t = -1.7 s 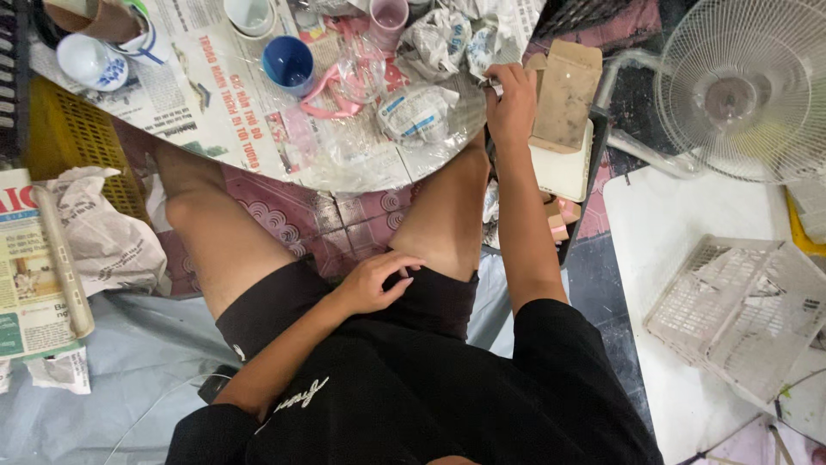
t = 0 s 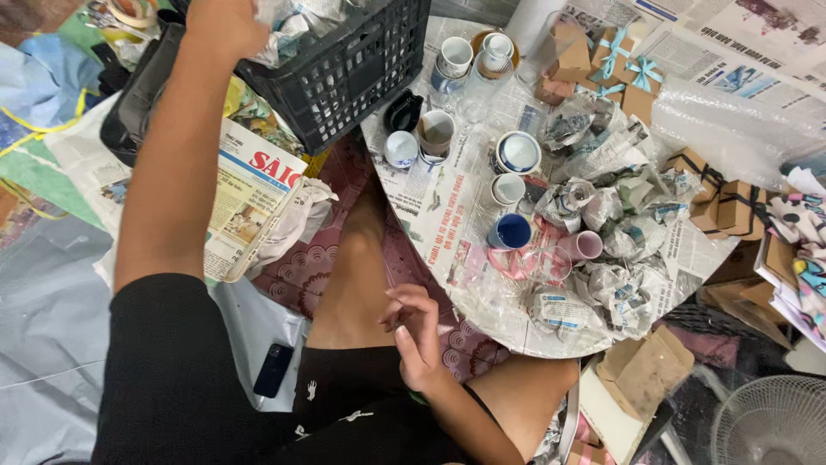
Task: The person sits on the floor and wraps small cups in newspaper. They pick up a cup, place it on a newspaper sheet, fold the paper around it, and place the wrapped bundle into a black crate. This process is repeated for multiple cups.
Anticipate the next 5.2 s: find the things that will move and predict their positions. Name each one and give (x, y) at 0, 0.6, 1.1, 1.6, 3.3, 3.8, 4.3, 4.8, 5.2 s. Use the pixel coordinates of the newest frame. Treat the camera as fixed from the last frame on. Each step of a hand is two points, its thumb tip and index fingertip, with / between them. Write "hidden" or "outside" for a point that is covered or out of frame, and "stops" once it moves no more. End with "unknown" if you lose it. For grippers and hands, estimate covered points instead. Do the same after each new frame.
torn newspaper sheet with blue panels: hidden hidden hidden hidden hidden (458, 287) (471, 342) (457, 333) (460, 332)
right hand: (398, 330)/(401, 298) (383, 308)/(383, 279) (371, 301)/(372, 274) (367, 297)/(370, 270) (367, 321)/(371, 296) (463, 325)/(472, 298) (472, 341)/(475, 339) (471, 331)/(472, 330) (485, 324)/(476, 321)

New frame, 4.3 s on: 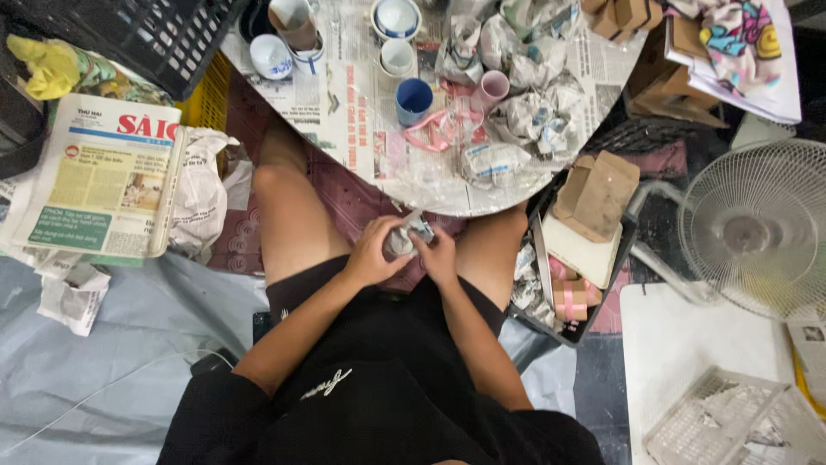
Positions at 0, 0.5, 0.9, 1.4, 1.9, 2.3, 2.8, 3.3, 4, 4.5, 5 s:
torn newspaper sheet with blue panels: (405, 236) (397, 237) (397, 234) (378, 227) (352, 229) (362, 243) (336, 228) (301, 218) (271, 235) (277, 214) (282, 214)
left hand: (407, 251)/(396, 219) (383, 232)/(384, 214) (388, 230)/(381, 200) (365, 208)/(372, 206) (278, 191)/(324, 181) (313, 257)/(309, 226) (306, 229)/(302, 208) (218, 313)/(233, 305) (318, 266)/(305, 217) (334, 231)/(337, 198) (329, 230)/(330, 194)
right hand: (411, 237)/(414, 235) (408, 229)/(410, 228) (421, 219)/(414, 221) (415, 223)/(410, 228) (424, 223)/(418, 221) (393, 243)/(408, 244) (398, 214)/(383, 224) (365, 193)/(357, 195) (316, 188)/(319, 180) (389, 36)/(386, 23) (389, 39)/(393, 38)

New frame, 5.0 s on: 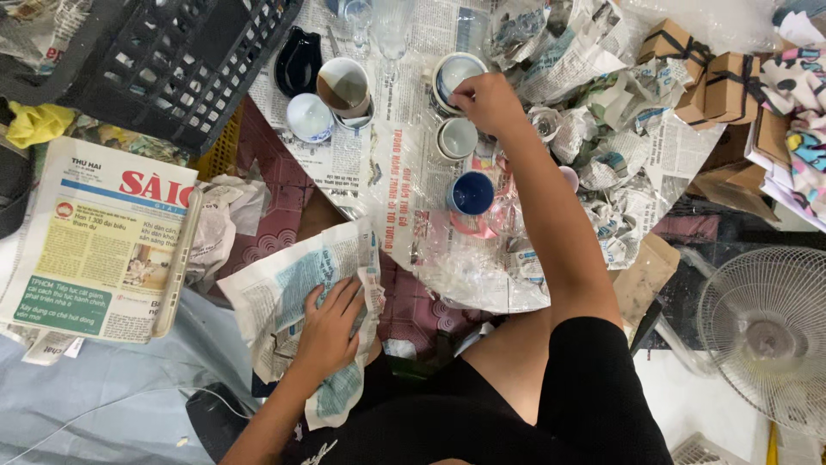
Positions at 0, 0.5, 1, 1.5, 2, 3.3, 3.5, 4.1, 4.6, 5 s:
torn newspaper sheet with blue panels: (307, 310) (306, 307) (308, 307) (301, 300) (297, 315) (291, 330) (302, 317) (302, 319) (299, 312) (294, 322)
small blue-and-white cup: (458, 78) outside (435, 11) (435, 11) hidden hidden hidden hidden hidden hidden
wide cream ceramic mug: (457, 85) (457, 85) (453, 83) (455, 49) (312, 311) (316, 340) (315, 342) (310, 345) (306, 340) (300, 347)
left hand: (359, 330)/(363, 289) (364, 326)/(364, 288) (361, 326)/(361, 286) (355, 325)/(360, 294) (347, 367)/(344, 356) (277, 383)/(267, 384) (293, 352)/(284, 348) (316, 396)/(307, 374) (295, 359)/(283, 357) (312, 395)/(305, 372)
right hand: (453, 96)/(456, 91) (464, 23)/(468, 18) (463, 67)/(469, 42) (472, 25)/(474, 7) (308, 287)/(306, 273) (311, 329)/(307, 309) (321, 322)/(310, 304) (310, 325)/(310, 307) (321, 327)/(313, 310) (360, 379)/(350, 345)

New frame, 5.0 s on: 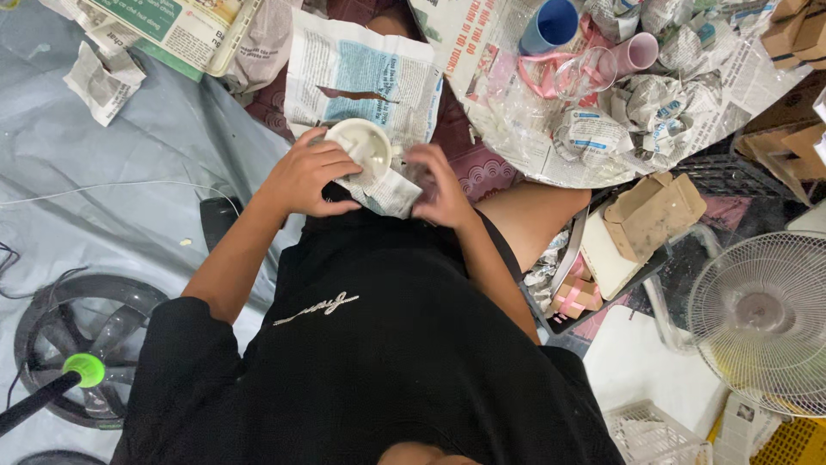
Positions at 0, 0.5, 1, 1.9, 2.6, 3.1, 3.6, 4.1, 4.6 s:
torn newspaper sheet with blue panels: (365, 114) (375, 105) (373, 113) (341, 129) (370, 145) (381, 148) (374, 146) (375, 147) (388, 160)
left hand: (354, 199)/(356, 173) (363, 196)/(357, 180) (377, 192)/(380, 174) (323, 155)/(306, 121) (357, 161)/(367, 153) (366, 178)/(364, 161) (364, 175)/(363, 162) (366, 180)/(365, 169) (404, 151)/(412, 122)
right hand: (405, 197)/(408, 158) (388, 156)/(395, 143) (420, 116)/(454, 91) (364, 214)/(366, 160) (366, 203)/(372, 167) (409, 181)/(415, 146) (397, 177)/(406, 152) (379, 195)/(385, 171) (399, 192)/(404, 179)

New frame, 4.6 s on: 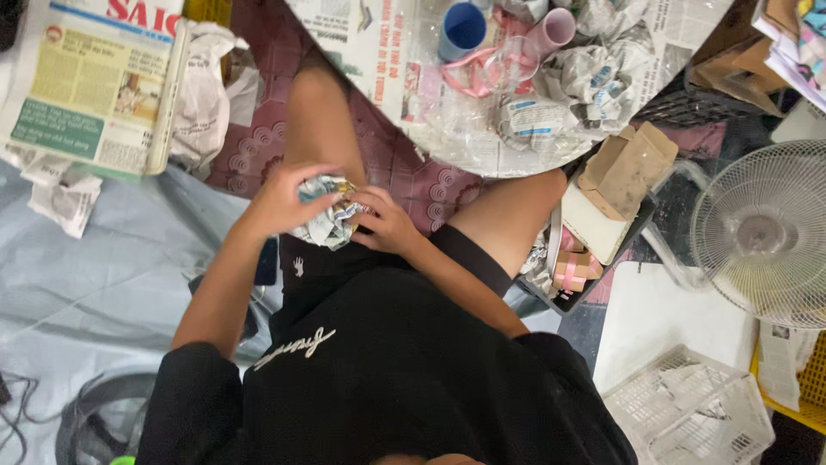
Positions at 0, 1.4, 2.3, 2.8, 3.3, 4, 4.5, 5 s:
torn newspaper sheet with blue panels: (328, 211) outside outside stops
left hand: (337, 201)/(338, 171) (401, 100)/(412, 66) outside outside outside outside outside outside
right hand: (354, 233)/(353, 221) outside (406, 10)/outside (275, 178)/(258, 167) (262, 155)/(245, 142) (264, 150)/(247, 137) (266, 158)/(250, 144) (272, 159)/(255, 145)

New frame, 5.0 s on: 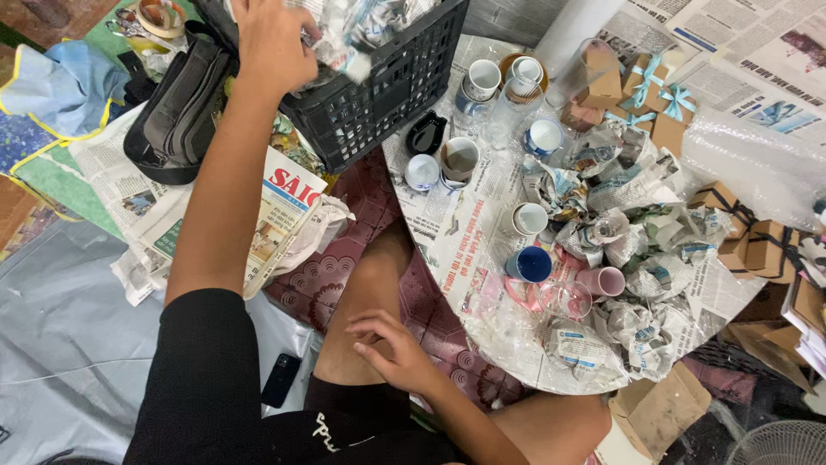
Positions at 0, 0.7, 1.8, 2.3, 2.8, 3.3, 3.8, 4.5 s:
newspaper sheet with yellow panel and red logo: hidden hidden hidden (339, 15) (333, 20) (454, 321) (494, 387) (500, 347)
left hand: (300, 43)/(306, 34) (307, 79)/(312, 49) (368, 53)/(347, 25) (345, 35)/outside (353, 28)/outside (451, 335)/(476, 315) (472, 401)/(478, 387) (481, 336)/(484, 305)
right hand: (358, 347)/(349, 330) (347, 325)/(336, 311) (347, 353)/(339, 340) (354, 326)/(345, 309) (357, 333)/(349, 314) (452, 350)/(467, 315) (501, 383)/(503, 366) (533, 367)/(532, 366)

